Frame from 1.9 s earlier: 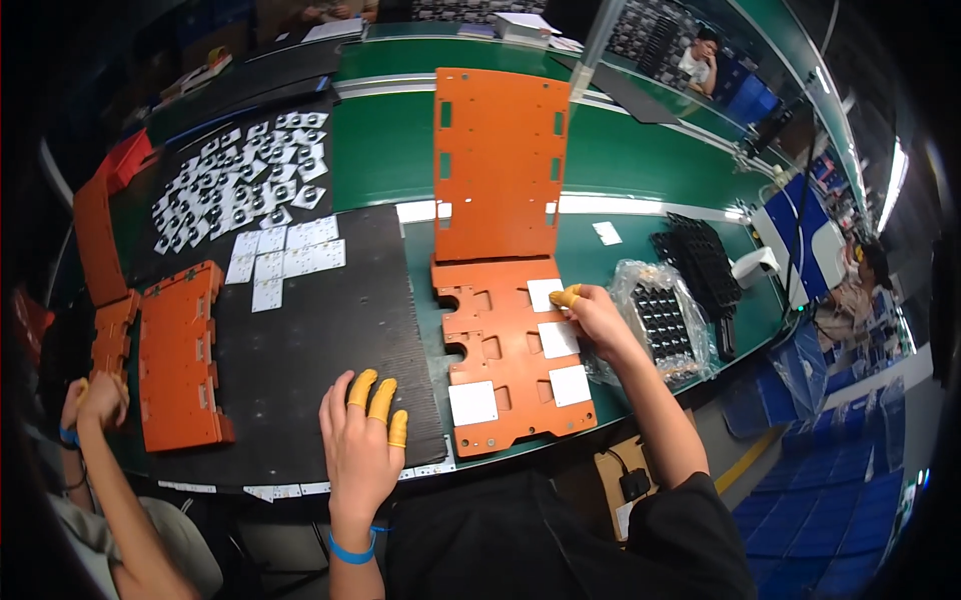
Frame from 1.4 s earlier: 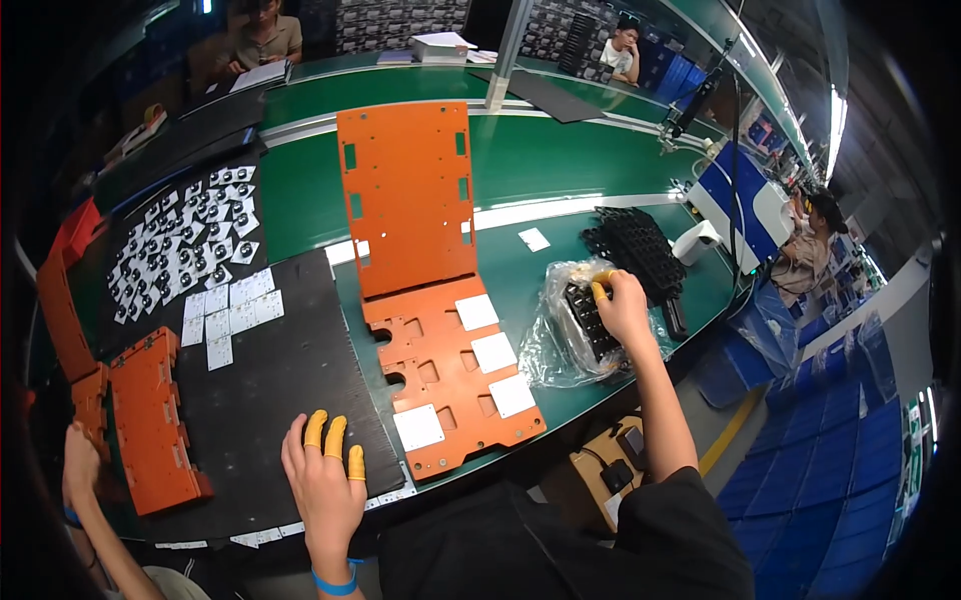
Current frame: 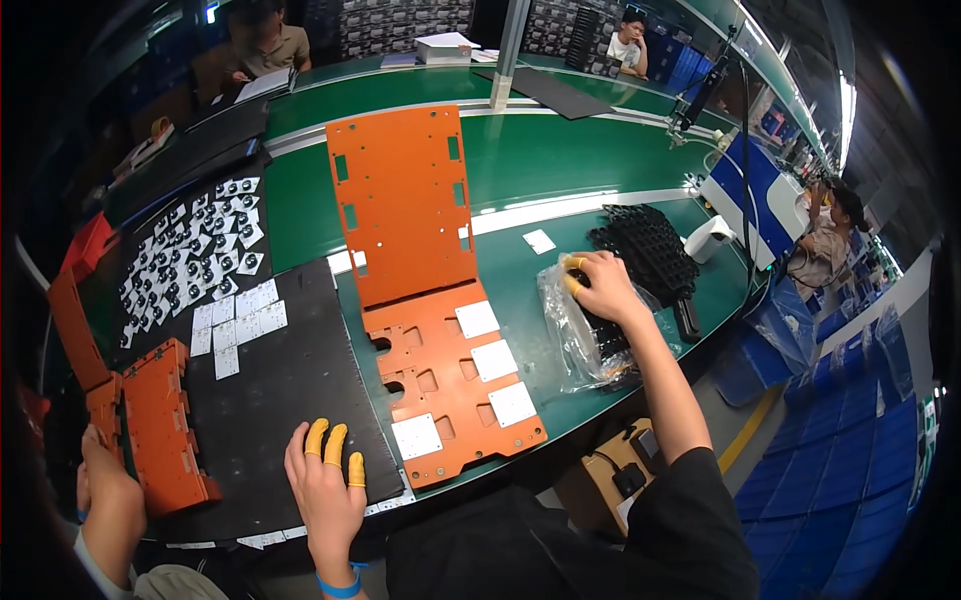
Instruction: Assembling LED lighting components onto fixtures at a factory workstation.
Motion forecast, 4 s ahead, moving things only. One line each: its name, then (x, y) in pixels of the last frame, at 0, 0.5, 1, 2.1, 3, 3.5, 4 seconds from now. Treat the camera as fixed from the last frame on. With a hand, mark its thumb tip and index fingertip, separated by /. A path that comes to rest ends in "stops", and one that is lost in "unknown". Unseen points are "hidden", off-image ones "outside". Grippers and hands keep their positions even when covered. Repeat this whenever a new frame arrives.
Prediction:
left hand: (352, 460)/(336, 436) (352, 460)/(336, 436) (353, 459)/(337, 435) (612, 471)/(623, 438) (600, 423)/(606, 406) stops
right hand: (570, 282)/(572, 263) (559, 295)/(554, 273) (563, 296)/(577, 260) (628, 403)/(631, 383) (629, 406)/(636, 398) (631, 415)/(631, 404) (626, 419)/(629, 411)

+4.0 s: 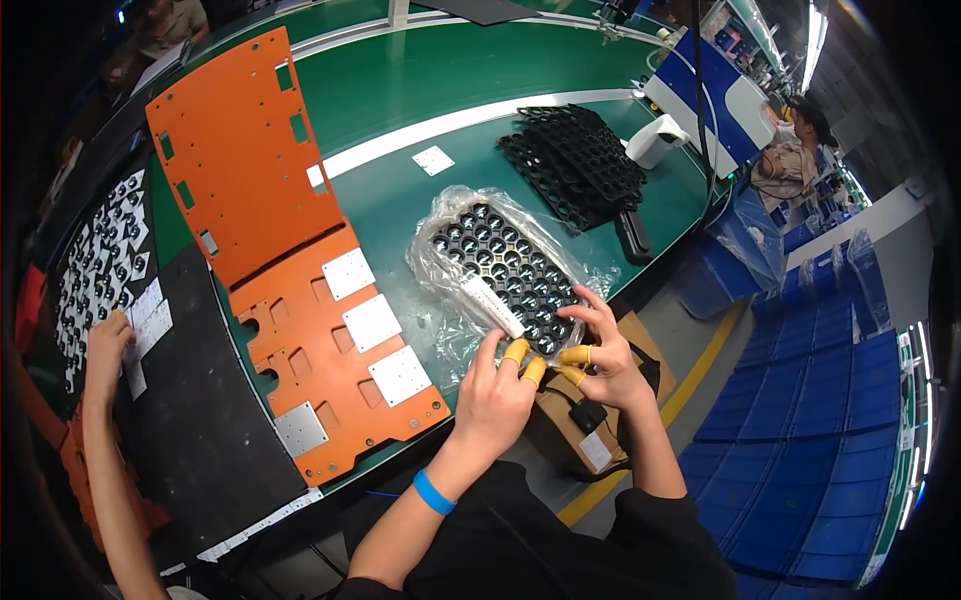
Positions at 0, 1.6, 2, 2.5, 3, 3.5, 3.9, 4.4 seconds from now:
empty black perforated tray: (508, 274) (508, 274) (499, 274) (525, 220) (550, 161) (545, 189) (561, 189) (594, 122)
left hand: (523, 380)/(537, 358) (545, 367)/(520, 318) (533, 373)/(502, 327) (523, 361)/(502, 314) (521, 363)/(501, 314) (540, 362)/(533, 303) (551, 352)/(551, 297) (550, 352)/(551, 298)
right hand: (563, 365)/(564, 357) (584, 337)/(587, 295) (557, 349)/(548, 307) (602, 240)/(599, 217) (638, 135)/(634, 119) (629, 188)/(627, 172) (642, 189)/(639, 175) (670, 135)/(665, 125)

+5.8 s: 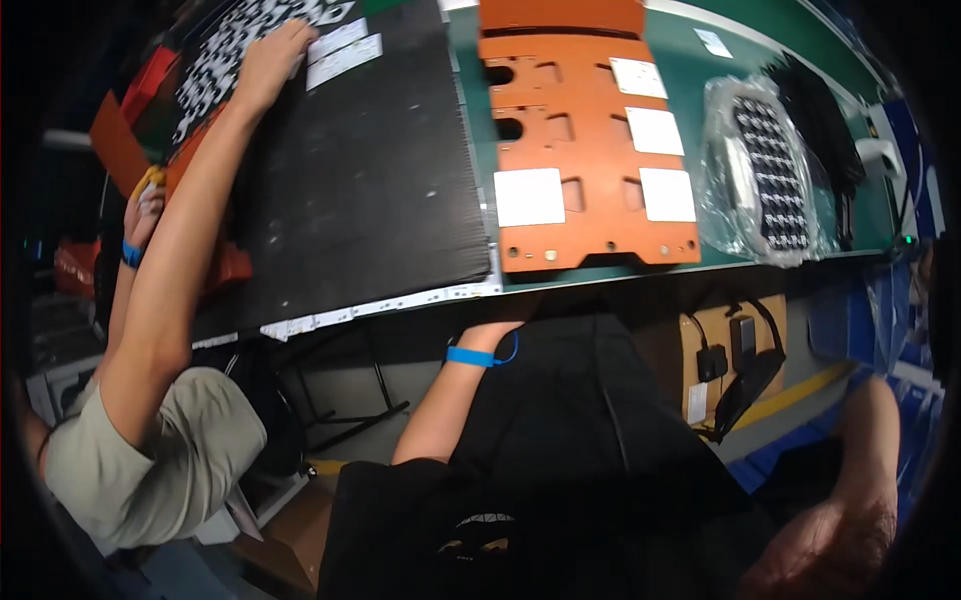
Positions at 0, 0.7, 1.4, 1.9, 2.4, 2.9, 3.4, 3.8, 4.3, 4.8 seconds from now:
white square LED board: (360, 49) (360, 49) (360, 49) (345, 57) (383, 126) (412, 168) (518, 295) (543, 311) (554, 292) (540, 278)
round black lens: hidden hidden hidden hidden hidden (779, 243) (547, 321) (570, 323) (563, 315) (554, 301)
left hand: (541, 287)/(535, 265) (551, 313)/(551, 291) (410, 113)/(378, 93) (398, 94)/(362, 65) (380, 147)/(359, 117) (399, 183)/(387, 146) (512, 317)/(494, 275) (536, 337)/(526, 294) (556, 336)/(535, 289) (538, 316)/(505, 239)
right hand: (850, 462)/(856, 454) (806, 424)/(814, 415) (765, 225)/(768, 203) (768, 228)/(778, 210) (749, 248)/(766, 234) (768, 249)/(786, 229) (543, 356)/(568, 312) (546, 347)/(583, 325) (558, 331)/(577, 316) (570, 316)/(593, 265)

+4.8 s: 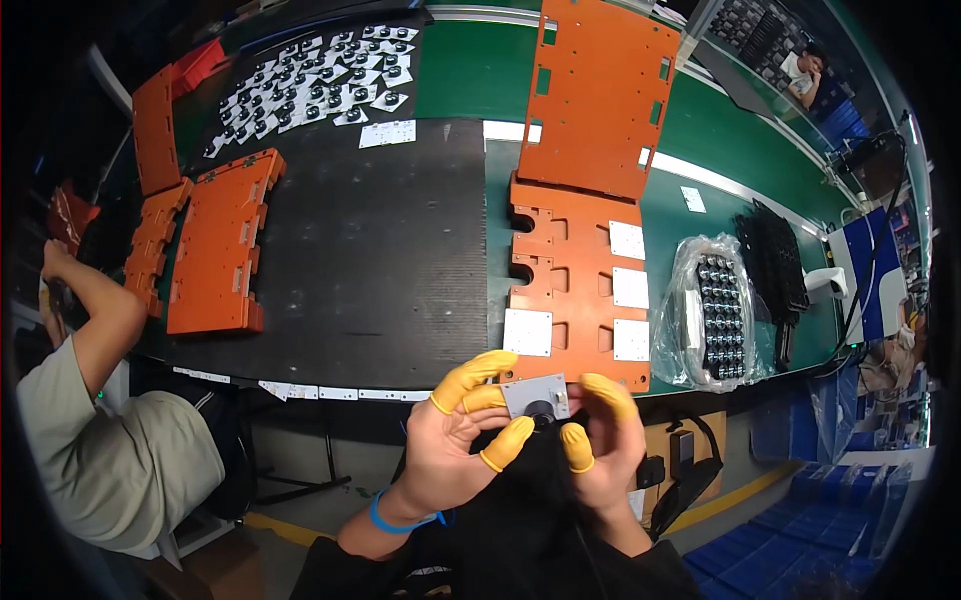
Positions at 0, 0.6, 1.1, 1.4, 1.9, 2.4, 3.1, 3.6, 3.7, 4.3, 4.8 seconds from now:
white square LED board: (536, 397) (548, 385) (527, 262) (529, 271) stops
round black lens: (539, 414) (539, 389) hidden hidden hidden hidden hidden hidden hidden hidden hidden
white square LED board: (402, 132) (402, 132) (402, 132) (402, 132) (402, 132) (439, 229) (417, 295) (521, 372) (531, 379) (548, 399) (549, 400)
round black lens: hidden hidden hidden hidden hidden hidden (711, 363) (611, 411) (566, 413) (560, 408) (553, 408)
left hand: (526, 424)/(512, 363) (529, 404)/(520, 365) (504, 274)/(508, 281) (509, 276)/(511, 299) (429, 172)/(413, 160) (443, 234)/(442, 215) (419, 306)/(406, 279) (510, 390)/(515, 347) (513, 399)/(520, 353) (532, 425)/(536, 384) (541, 431)/(545, 380)
right hand: (549, 426)/(572, 390) (531, 411)/(550, 390) (518, 337)/(530, 299) (523, 329)/(532, 304) (528, 318)/(535, 294) (696, 359)/(702, 338) (703, 363)/(716, 354) (602, 423)/(631, 401) (554, 435)/(586, 409) (541, 420)/(571, 413) (546, 423)/(564, 413)

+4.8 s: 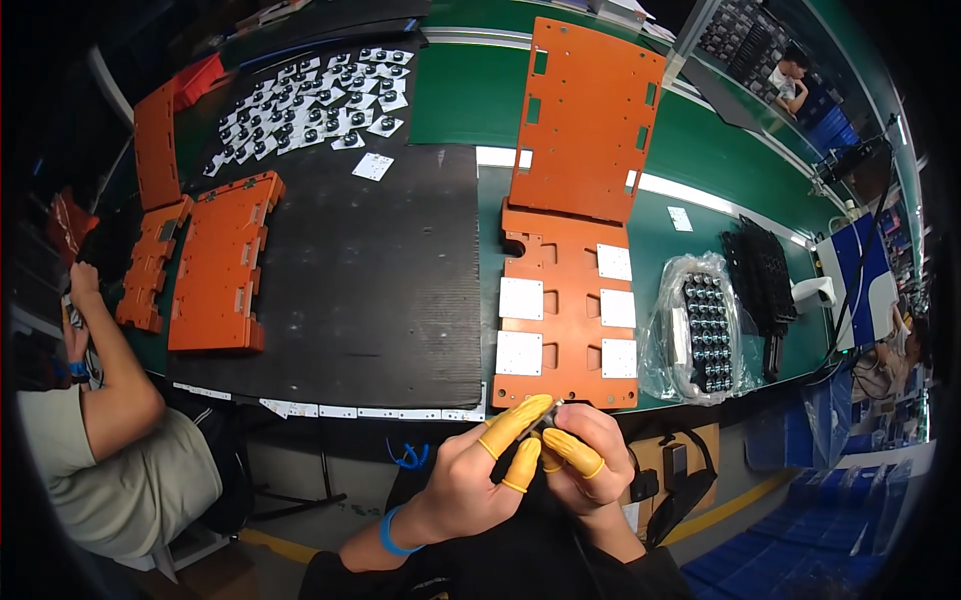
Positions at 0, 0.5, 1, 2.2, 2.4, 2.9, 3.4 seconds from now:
white square LED board: (542, 417) (520, 406) (559, 395) (525, 242) (522, 248) stops
round black lens: (547, 424) (528, 417) (549, 403) hidden hidden hidden hidden
left hand: (535, 446)/(538, 398) (524, 439)/(518, 386) (539, 438)/(536, 385) (503, 243)/(503, 277) (499, 244)/(493, 281) (496, 248)/(494, 282) (464, 296)/(457, 286)
right hand: (540, 438)/(556, 429) (533, 439)/(557, 410) (531, 419)/(556, 406) (514, 295)/(521, 278) (513, 300)/(520, 283) (511, 290)/(517, 277) (618, 185)/(638, 164)

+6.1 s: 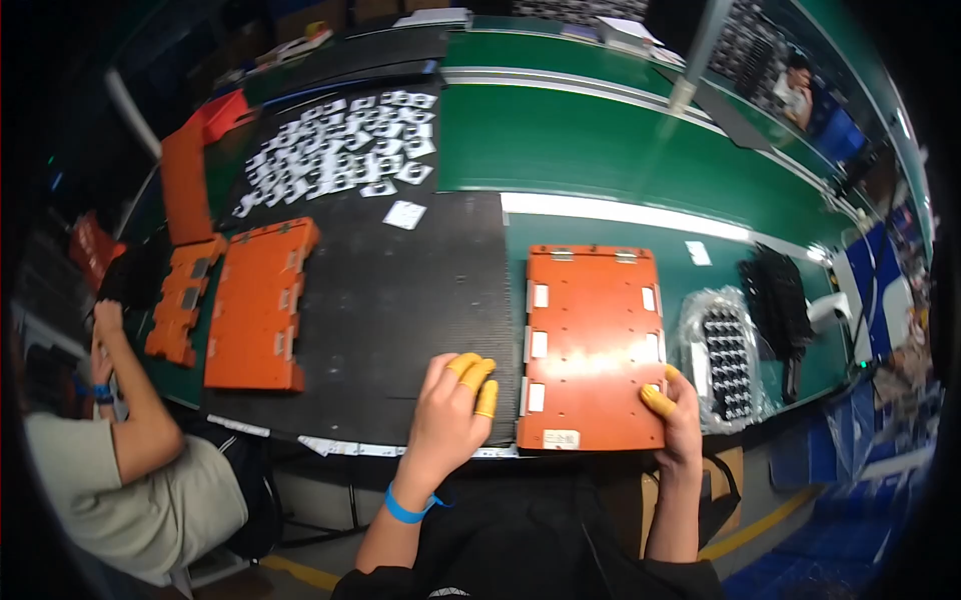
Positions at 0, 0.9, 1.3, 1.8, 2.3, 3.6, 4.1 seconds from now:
orange hinged fixture: (593, 348) (605, 352) (602, 355) (602, 354) (600, 354) (328, 288) (283, 293)
orange hinged fixture: (260, 306) (260, 306) (260, 306) (273, 302) (262, 301) (283, 565) (240, 569)
left hand: (490, 387)/(490, 365) (238, 396)/(241, 383) (230, 391)/(241, 379) (236, 329)/(218, 329) (237, 309)/(235, 322) outside/(258, 568) outside/(254, 587)
right hand: (646, 391)/(644, 366) (658, 390)/(651, 370) (656, 388)/(651, 367) (655, 388)/(651, 367) (651, 389)/(649, 369) (380, 284)/(386, 281) (296, 306)/(299, 307)

